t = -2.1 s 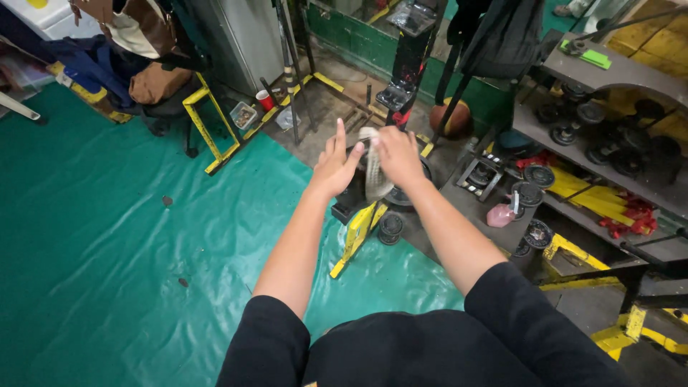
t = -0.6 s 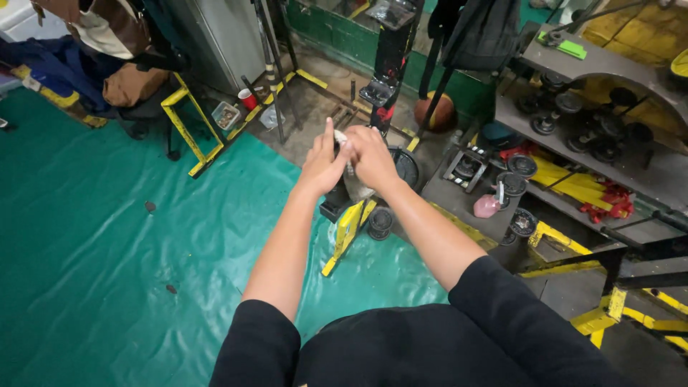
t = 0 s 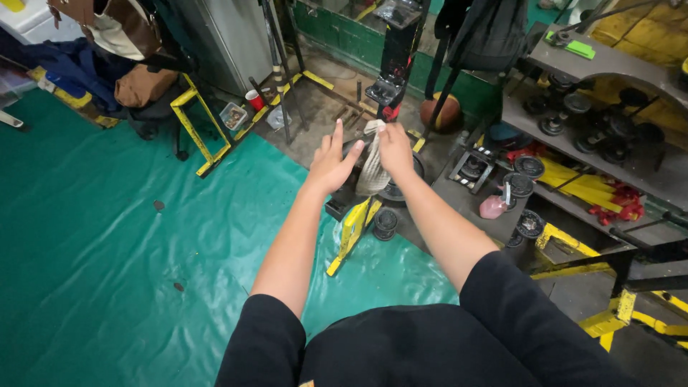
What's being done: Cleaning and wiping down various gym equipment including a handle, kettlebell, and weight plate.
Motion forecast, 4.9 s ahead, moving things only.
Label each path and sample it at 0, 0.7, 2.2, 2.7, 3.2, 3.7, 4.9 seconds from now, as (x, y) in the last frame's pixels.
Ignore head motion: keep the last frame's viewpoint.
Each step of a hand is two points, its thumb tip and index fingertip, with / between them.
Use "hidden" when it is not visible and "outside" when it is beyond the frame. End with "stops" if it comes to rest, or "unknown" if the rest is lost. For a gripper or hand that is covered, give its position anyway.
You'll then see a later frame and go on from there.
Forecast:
black kettlebell: (353, 172) (350, 176) (348, 192) (353, 174) (351, 189) (350, 182) (373, 175)
off-white cleaning cloth: (373, 161) (367, 161) (362, 141) (374, 163) (369, 143) (363, 172) (388, 164)
left hand: (360, 146)/(336, 120) (361, 147)/(338, 120) (361, 145)/(335, 117) (363, 146)/(338, 119) (366, 148)/(343, 121) (357, 150)/(335, 123) (386, 155)/(360, 121)
right hand: (382, 128)/(382, 130) (370, 135)/(370, 130) (349, 154)/(349, 140) (379, 129)/(380, 132) (359, 159)/(360, 141) (357, 142)/(359, 134) (390, 134)/(390, 135)

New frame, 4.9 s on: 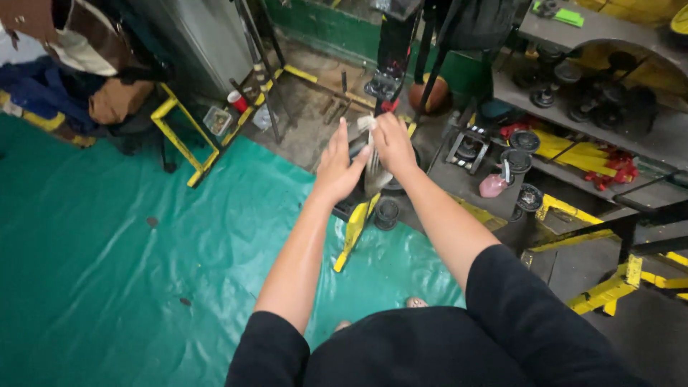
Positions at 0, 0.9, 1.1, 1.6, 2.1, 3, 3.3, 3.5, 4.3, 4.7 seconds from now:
black kettlebell: (358, 172) (366, 162) (366, 157) (362, 158) (366, 156) (352, 181) (344, 187) (338, 181) stops
off-white cleaning cloth: (373, 159) (385, 155) (373, 175) (372, 175) (378, 173) (391, 188) (378, 167) (382, 168) (369, 168) (377, 172)
left hand: (369, 151)/(340, 119) (367, 150)/(356, 131) (372, 163)/(353, 131) (370, 190)/(345, 132) (364, 195)/(355, 129) (336, 185)/(333, 156) (340, 185)/(324, 163) (307, 164)/(315, 165) (306, 160)/(303, 172) (308, 162)/(306, 178)
right hand: (372, 129)/(373, 129) (379, 174)/(390, 146) (370, 200)/(359, 180) (376, 192)/(369, 167) (361, 202)/(373, 165) (396, 168)/(397, 163) (372, 177)/(369, 137) (365, 169)/(362, 134) (367, 165)/(356, 146) (353, 146)/(363, 139)

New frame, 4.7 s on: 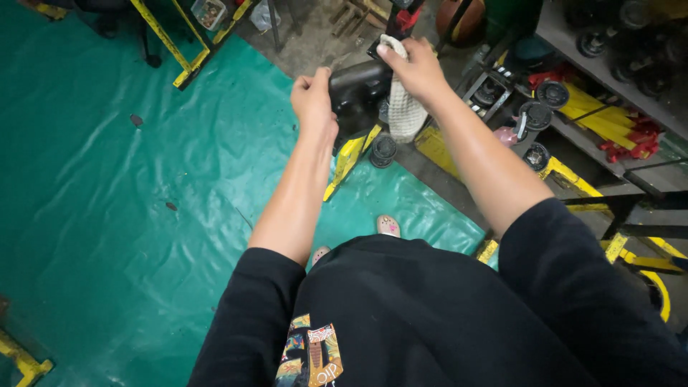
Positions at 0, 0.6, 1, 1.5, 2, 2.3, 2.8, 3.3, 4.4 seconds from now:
black kettlebell: (357, 95) (365, 107) (362, 118) (373, 135) (362, 108) (363, 102) (357, 99) (355, 101) (346, 109)
off-white cleaning cloth: (402, 95) (423, 127) (416, 156) (415, 177) (398, 159) (388, 163) (376, 161) (406, 98) (358, 80)
left hand: (323, 68)/(318, 87) (333, 84)/(325, 104) (339, 124)/(329, 115) (345, 155)/(339, 126) (334, 133)/(330, 103) (328, 120)/(327, 82) (324, 114)/(302, 82) (317, 127)/(305, 92) (316, 128)/(307, 89)
right hand: (380, 56)/(394, 48) (395, 81)/(396, 94) (403, 118)/(403, 127) (411, 150)/(413, 139) (398, 138)/(402, 119) (383, 141)/(397, 124) (375, 135)/(391, 119) (389, 96)/(416, 69) (358, 102)/(348, 84)

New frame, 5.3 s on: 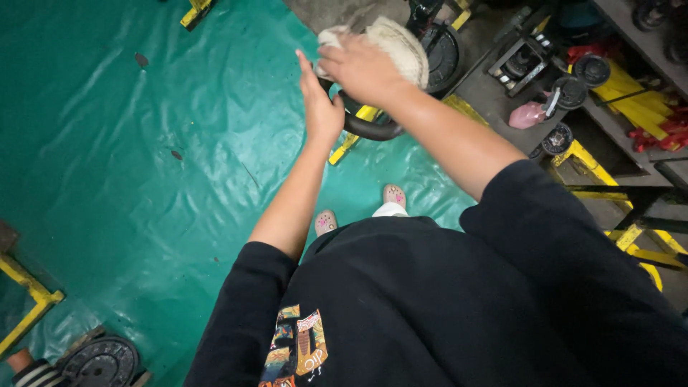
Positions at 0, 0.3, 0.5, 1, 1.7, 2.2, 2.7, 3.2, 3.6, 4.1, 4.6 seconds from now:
black kettlebell: (365, 97) (365, 78) (370, 66) (381, 67) (385, 78) (389, 73) (377, 65) (371, 69) (354, 70) (359, 54) (355, 62)
off-white cleaning cloth: (387, 49) (379, 39) (389, 66) (389, 121) (370, 133) (403, 122) (392, 112) (393, 112) (385, 77) (390, 40) (391, 26)
left hand: (334, 98)/(294, 52) (332, 97)/(293, 56) (332, 95)/(295, 53) (334, 97)/(306, 56) (353, 151)/(362, 97) (358, 136)/(370, 88) (352, 135)/(355, 115) (357, 132)/(354, 120) (364, 113)/(345, 93) (365, 57)/(336, 32) (383, 77)/outside
right hand: (331, 75)/(324, 61) (376, 56)/(372, 32) (393, 98)/(379, 82) (363, 138)/(356, 116) (377, 154)/(373, 127) (397, 150)/(398, 118) (389, 146)/(386, 117) (390, 144)/(390, 119) (393, 99)/(390, 73) (394, 53)/(393, 11) (374, 59)/(378, 16)

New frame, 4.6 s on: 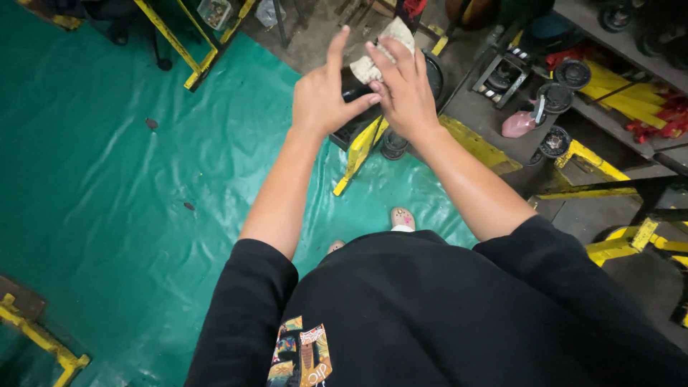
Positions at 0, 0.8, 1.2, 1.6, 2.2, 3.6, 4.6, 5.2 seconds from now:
black kettlebell: (356, 90) (362, 83) (362, 84) (364, 84) (363, 88) (356, 78) (369, 82) (367, 91)
off-white cleaning cloth: (383, 56) (397, 48) (396, 67) (388, 65) (384, 74) (380, 85) (405, 109) (401, 77)
left hand: (381, 99)/(340, 27) (378, 100)/(352, 31) (369, 88)/(341, 29) (372, 83)/(346, 74) (377, 80)/(344, 84) (269, 25)/(335, 17) (372, 64)/(361, 39) (357, 95)/(343, 75)
right hand: (372, 85)/(370, 49) (383, 72)/(390, 42) (376, 78)/(388, 36) (383, 77)/(387, 49) (380, 69)/(377, 44) (342, 112)/(317, 95) (413, 119)/(405, 91) (404, 69)/(400, 41)

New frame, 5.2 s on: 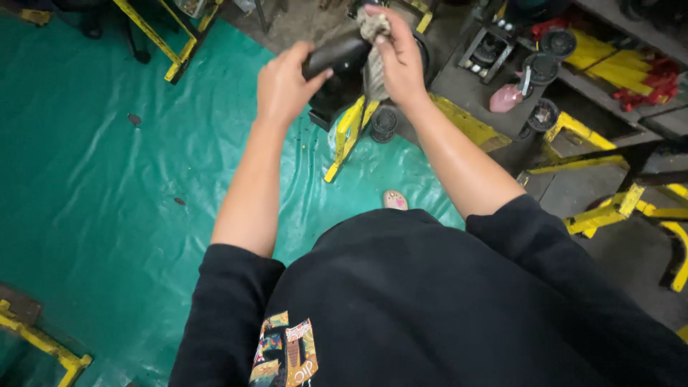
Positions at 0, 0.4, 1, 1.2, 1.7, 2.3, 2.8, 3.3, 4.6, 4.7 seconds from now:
black kettlebell: (340, 69) (333, 86) (335, 98) (332, 105) (317, 116) (330, 111) (326, 107) (324, 102) (375, 280) (382, 280)
off-white cleaning cloth: (374, 52) (375, 84) (372, 110) (343, 81) (313, 88) (383, 115) (348, 59) (347, 79) stops
left hand: (329, 74)/(312, 52) (327, 112)/(305, 92) (328, 141)/(327, 118) (330, 142)/(323, 122) (309, 155)/(310, 149) (313, 157)/(316, 155) (313, 159)/(311, 145) (318, 153)/(310, 140) (363, 299)/(372, 277) (369, 304)/(373, 274)
right hand: (378, 41)/(371, 11) (379, 58)/(364, 40) (379, 113)/(364, 92) (358, 99)/(343, 82) (311, 99)/(306, 84) (376, 77)/(385, 80) (347, 71)/(352, 49) (344, 130)/(345, 63) (372, 305)/(377, 297) (379, 307)/(378, 296)

